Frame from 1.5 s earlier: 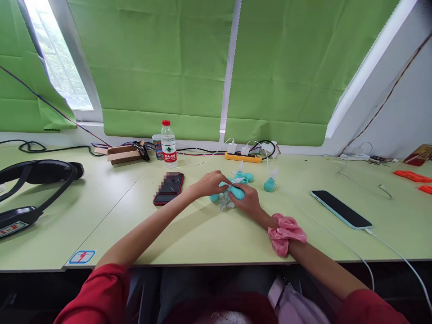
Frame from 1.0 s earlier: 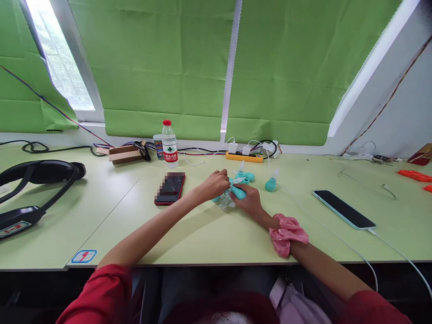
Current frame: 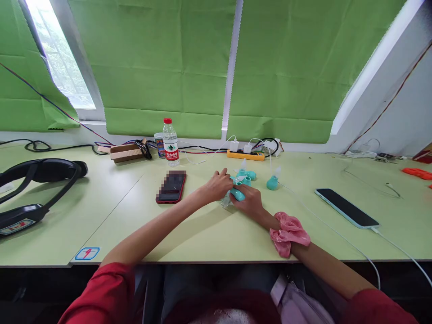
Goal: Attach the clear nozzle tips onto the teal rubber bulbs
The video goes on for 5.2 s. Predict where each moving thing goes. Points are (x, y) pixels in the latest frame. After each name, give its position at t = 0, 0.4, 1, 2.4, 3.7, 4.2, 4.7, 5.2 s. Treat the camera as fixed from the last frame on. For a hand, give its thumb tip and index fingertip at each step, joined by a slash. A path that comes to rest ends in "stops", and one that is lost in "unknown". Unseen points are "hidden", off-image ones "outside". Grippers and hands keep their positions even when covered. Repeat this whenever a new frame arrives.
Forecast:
teal rubber bulb: (238, 194) (241, 191) (241, 190) (239, 196) (256, 188) stops
teal rubber bulb: hidden hidden hidden hidden (227, 183) (227, 183) (227, 183) (228, 195)
left hand: (226, 185)/(226, 188) (230, 182)/(229, 185) (233, 182)/(233, 187) (238, 182)/(226, 194) (215, 182)/(214, 182) (229, 192)/(234, 187) (220, 181)/(228, 167) (231, 200)/(231, 184)
right hand: (233, 193)/(232, 188) (233, 190)/(233, 186) (234, 190)/(234, 185) (232, 194)/(231, 197) (257, 182)/(259, 180) (256, 184)/(259, 178) (241, 178)/(242, 172) (228, 191)/(226, 190)

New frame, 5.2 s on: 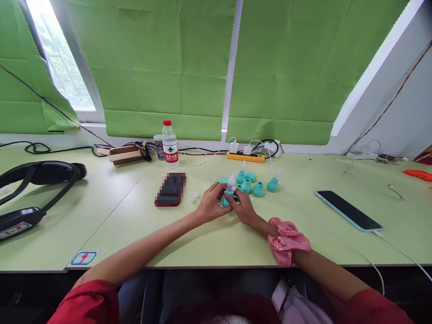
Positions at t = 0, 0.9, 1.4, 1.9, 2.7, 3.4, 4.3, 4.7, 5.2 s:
teal rubber bulb: (227, 198) (242, 197) (237, 199) (235, 199) stops
clear nozzle tip: (232, 183) (238, 192) (229, 195) (228, 195) (223, 192) stops
left hand: (231, 204)/(231, 187) (226, 193)/(220, 196) (218, 196)/(224, 188) (224, 198)/(230, 194) (223, 195)/(224, 190) (221, 195)/(225, 190) (220, 196)/(223, 195) (219, 194)/(221, 195) (221, 188)/(222, 191)
right hand: (227, 194)/(225, 193) (235, 198)/(236, 196) (231, 200)/(234, 202) (230, 202)/(233, 202) (227, 198)/(227, 198) (228, 198)/(229, 193) (230, 198)/(232, 200) (229, 199)/(232, 200) (228, 197)/(230, 198)

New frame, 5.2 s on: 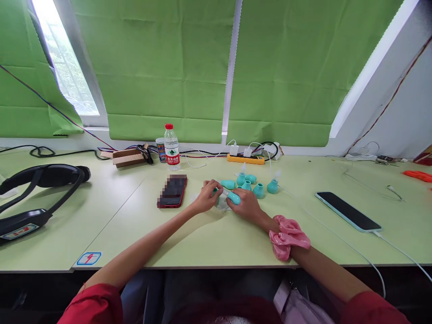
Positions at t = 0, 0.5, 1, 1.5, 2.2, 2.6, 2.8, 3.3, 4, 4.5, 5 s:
teal rubber bulb: (234, 198) (236, 198) (238, 197) (234, 199) (227, 211) (227, 212) (240, 193) (249, 195) stops
clear nozzle tip: (225, 192) (226, 192) (229, 191) (225, 194) (220, 203) (218, 204) hidden hidden hidden hidden hidden
left hand: (222, 189)/(223, 192) (223, 188)/(223, 192) (209, 182)/(210, 183) (208, 183)/(211, 185) (224, 193)/(214, 209) (220, 187)/(217, 204) (219, 188)/(213, 196) (222, 200)/(218, 200) (226, 208)/(221, 209) (229, 210)/(221, 212) (207, 175)/(201, 188)
right hand: (229, 198)/(230, 199) (230, 198)/(231, 199) (230, 197)/(232, 196) (227, 200)/(229, 197) (221, 215)/(220, 212) (223, 213)/(222, 208) (233, 196)/(233, 191) (244, 187)/(251, 191) (247, 191)/(251, 190) (221, 185)/(219, 178) (219, 183)/(217, 174)

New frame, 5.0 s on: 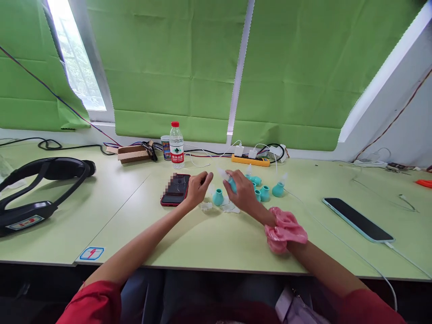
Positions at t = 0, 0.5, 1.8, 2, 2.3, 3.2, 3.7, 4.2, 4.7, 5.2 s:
teal rubber bulb: (232, 184) (235, 198) (238, 194) (238, 195) (238, 196) (236, 203) stops
clear nozzle tip: (224, 175) (225, 188) (232, 189) (232, 189) (232, 189) (232, 191) (230, 188) stops
left hand: (213, 175)/(206, 187) (224, 181)/(215, 194) (207, 180)/(213, 178) (209, 190)/(215, 184) (209, 191)/(215, 183) (217, 188)/(221, 184) (229, 188)/(226, 196) (227, 190)/(229, 190) stops
right hand: (225, 183)/(224, 174) (228, 197)/(226, 190) (232, 192)/(230, 186) (230, 193)/(230, 187) (230, 193)/(229, 188) (230, 191)/(230, 190) (233, 188)/(229, 192) stops

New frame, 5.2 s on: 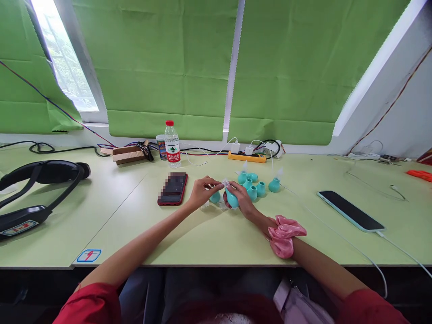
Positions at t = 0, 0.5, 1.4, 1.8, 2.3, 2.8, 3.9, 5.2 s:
teal rubber bulb: (232, 198) (232, 199) (232, 198) (236, 196) (234, 191) (234, 191) (229, 199) (228, 185)
left hand: (223, 186)/(224, 185) (224, 187)/(225, 192) (224, 187)/(225, 191) (220, 185)/(219, 190) (206, 182)/(206, 183) (208, 186)/(210, 190) unknown
right hand: (228, 185)/(224, 187) (227, 187)/(225, 190) (227, 189)/(224, 188) (231, 183)/(227, 190) (228, 191)/(230, 184) (228, 191)/(228, 184) (221, 200)/(220, 198) (238, 169)/(245, 159)

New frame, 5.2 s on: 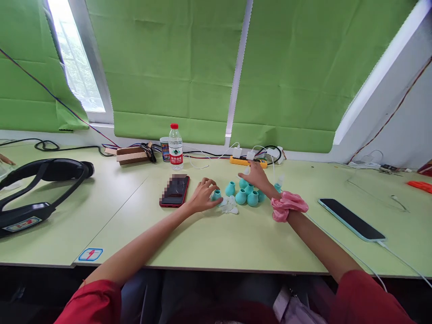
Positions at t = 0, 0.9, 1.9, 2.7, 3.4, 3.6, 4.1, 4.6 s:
teal rubber bulb: (216, 195) (218, 183) stops
teal rubber bulb: (244, 182) (238, 201) (235, 209) (237, 207) stops
clear nozzle tip: (246, 171) (237, 185) (227, 202) (230, 201) stops
left hand: (222, 198)/(220, 190) (220, 177)/(220, 171) (226, 196)/(214, 203) (226, 203)/(231, 199) (229, 202)/(229, 202) (229, 200)/(230, 200) (227, 202)/(225, 203) (228, 200)/(229, 199)
right hand: (241, 173)/(247, 163) (236, 191)/(234, 188) (225, 208)/(226, 209) (229, 206)/(228, 208) (230, 205)/(228, 206) (230, 204)/(230, 203) (230, 206)/(230, 206) (230, 204)/(228, 202)

